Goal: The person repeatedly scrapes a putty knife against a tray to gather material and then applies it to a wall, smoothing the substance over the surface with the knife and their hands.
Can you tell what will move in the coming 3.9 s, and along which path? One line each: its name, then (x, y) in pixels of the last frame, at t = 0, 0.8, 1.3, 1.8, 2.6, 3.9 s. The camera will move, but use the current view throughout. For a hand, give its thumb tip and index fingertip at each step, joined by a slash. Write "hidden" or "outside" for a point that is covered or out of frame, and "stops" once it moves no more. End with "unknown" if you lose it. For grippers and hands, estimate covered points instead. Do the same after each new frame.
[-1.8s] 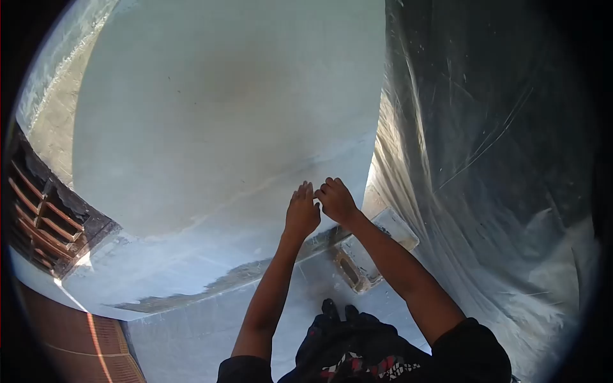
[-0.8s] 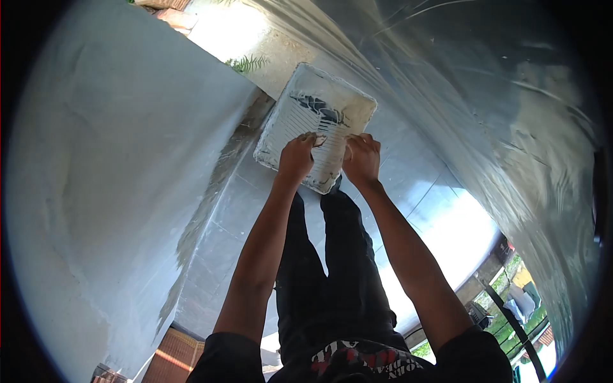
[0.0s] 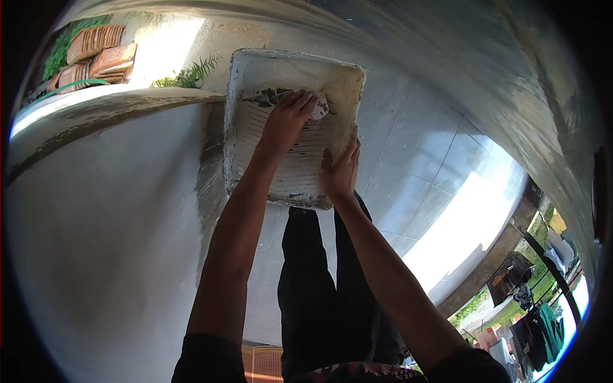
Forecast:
red plaster-covered putty scraper: (312, 105) (308, 109) (310, 112) (295, 96) (239, 120) hidden
left hand: (303, 114)/(313, 98) (291, 118)/(310, 101) (298, 119)/(315, 104) (282, 104)/(300, 87) (232, 136)/(234, 114) unknown
right hand: (328, 149)/(355, 126) (330, 150)/(355, 127) (331, 150)/(358, 126) (330, 151)/(358, 125) (351, 157)/(369, 130) unknown

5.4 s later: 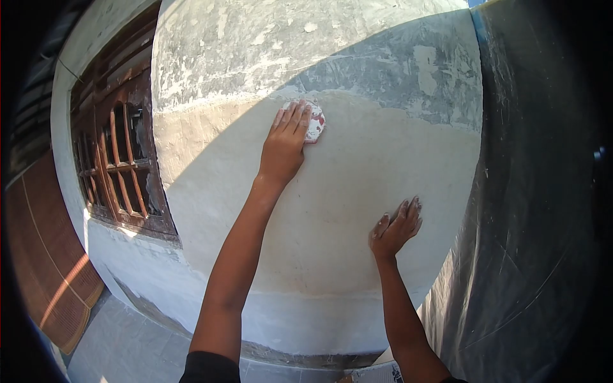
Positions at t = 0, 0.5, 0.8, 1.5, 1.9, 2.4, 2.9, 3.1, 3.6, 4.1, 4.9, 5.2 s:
red plaster-covered putty scraper: (305, 122) (300, 123) (302, 163) (307, 165) (313, 160) (316, 121) (284, 120) (299, 177) (309, 121) (300, 114) (302, 169) (279, 128)
left hand: (293, 136)/(308, 107) (287, 139)/(302, 106) (292, 178)/(304, 149) (297, 178)/(312, 153) (305, 169)/(319, 149) (306, 135)/(324, 112) (274, 136)/(288, 108) (290, 186)/(305, 168) (298, 133)/(317, 110) (289, 131)/(307, 102) (290, 179)/(308, 157) (268, 147)/(285, 118)

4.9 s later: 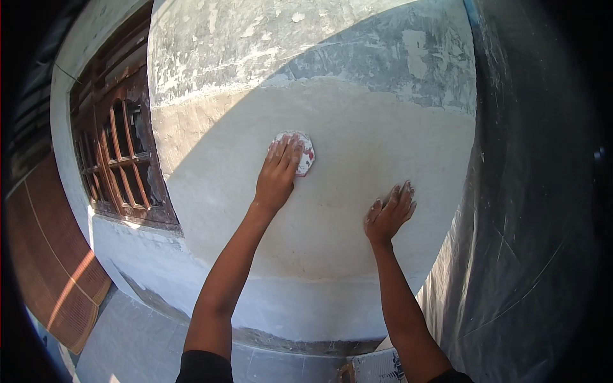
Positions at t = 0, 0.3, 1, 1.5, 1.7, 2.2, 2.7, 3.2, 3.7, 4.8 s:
red plaster-covered putty scraper: (294, 154) (269, 115) (298, 102) (297, 106) (305, 121) (305, 104) (268, 114) (286, 158) (316, 183) (304, 118)
left hand: (283, 164)/(299, 142) (260, 134)/(274, 105) (289, 117)/(304, 89) (285, 123)/(301, 92) (298, 136)/(312, 111) (294, 119)/(309, 91) (261, 130)/(272, 103) (281, 173)/(294, 151) (307, 192)/(326, 175) (295, 130)/(311, 104)

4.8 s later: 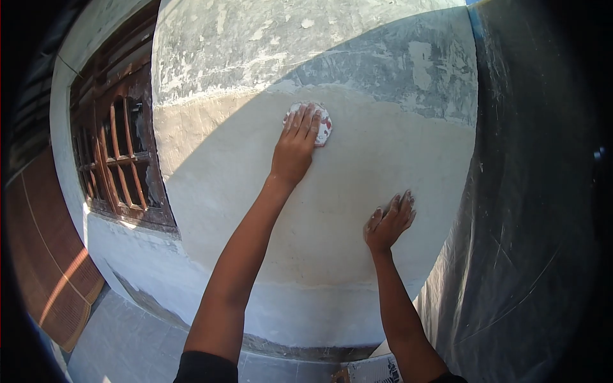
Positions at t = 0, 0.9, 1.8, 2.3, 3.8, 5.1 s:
red plaster-covered putty scraper: (309, 124) (339, 284) (385, 374) (394, 369) (384, 343) (322, 109)
left hand: (300, 136)/(317, 111) (337, 296)/(340, 282) (379, 378)/(389, 370) (389, 370)/(397, 368) (380, 343)/(382, 341) (311, 123)/(326, 96)

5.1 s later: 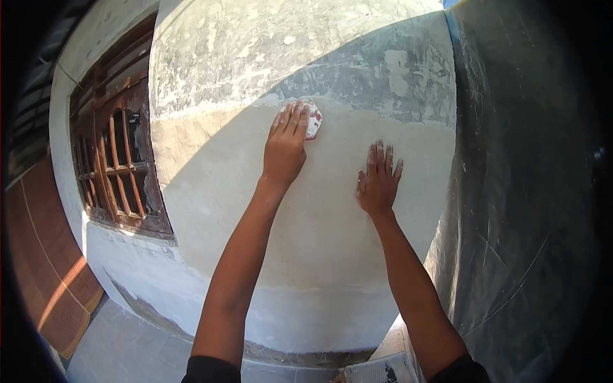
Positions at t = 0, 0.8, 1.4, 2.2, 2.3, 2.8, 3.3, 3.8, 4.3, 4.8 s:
red plaster-covered putty scraper: (302, 120) (303, 139) (306, 161) (293, 137) (293, 119) (300, 169) (306, 182) (303, 133) (295, 140) (311, 200)
left hand: (292, 133)/(304, 108) (297, 152)/(307, 129) (298, 172)/(312, 151) (285, 151)/(299, 125) (283, 131)/(299, 105) (289, 182)/(305, 159) (301, 192)/(314, 171) (297, 146)/(312, 123) (287, 156)/(303, 129) (305, 207)/(321, 187)

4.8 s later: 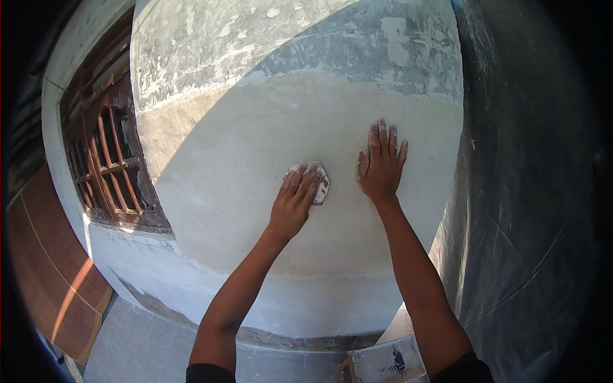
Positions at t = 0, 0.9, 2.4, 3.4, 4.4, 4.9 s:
red plaster-covered putty scraper: (307, 183) (298, 125) (307, 130) (291, 132) (288, 167) (312, 197)
left hand: (302, 191)/(317, 169) (287, 139)/(307, 112) (302, 142)/(316, 116) (290, 145)/(303, 122) (284, 179)/(295, 157) (311, 209)/(321, 189)

